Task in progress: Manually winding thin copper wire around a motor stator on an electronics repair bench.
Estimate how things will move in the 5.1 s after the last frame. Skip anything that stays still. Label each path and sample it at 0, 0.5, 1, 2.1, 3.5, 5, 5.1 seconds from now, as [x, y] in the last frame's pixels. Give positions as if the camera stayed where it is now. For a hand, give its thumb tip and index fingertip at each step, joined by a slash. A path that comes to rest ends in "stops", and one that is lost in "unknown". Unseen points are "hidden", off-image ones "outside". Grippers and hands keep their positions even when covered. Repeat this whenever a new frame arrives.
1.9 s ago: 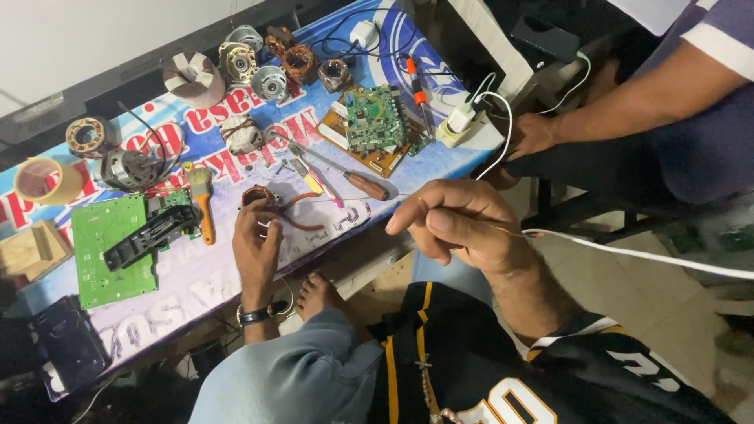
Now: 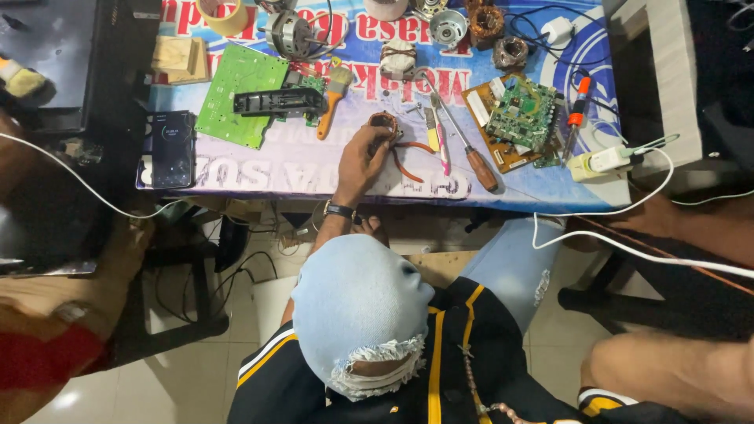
thin copper wire: hidden hidden [683, 279] [512, 361] [416, 227] [408, 219] [409, 220]
left hand: [388, 144]/[391, 131] [388, 143]/[390, 132] [390, 136]/[390, 134] [388, 134]/[389, 129] [407, 220]/[403, 231] [410, 215]/[406, 223] [410, 216]/[406, 222]

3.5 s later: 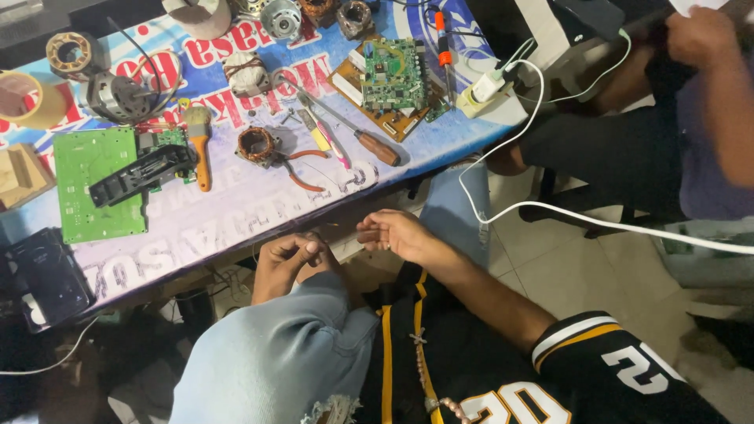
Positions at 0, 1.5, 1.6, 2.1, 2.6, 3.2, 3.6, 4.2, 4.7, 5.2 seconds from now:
thin copper wire: [338, 239] [323, 238] [325, 238] [308, 218] [298, 158] [299, 194] [307, 211] hidden hidden hidden
left hand: [318, 243]/[320, 255] [321, 234]/[323, 243] [322, 235]/[323, 242] [277, 197]/[279, 194] [270, 146]/[262, 143] [268, 150]/[264, 143] stops
right hand: [368, 215]/[365, 223] [328, 235]/[325, 236] [328, 235]/[327, 236] [330, 224]/[329, 229] [312, 163]/[308, 171] [312, 214]/[310, 221] [322, 233]/[321, 238] [339, 248]/[340, 252] [341, 248]/[343, 251] [347, 244]/[347, 247]

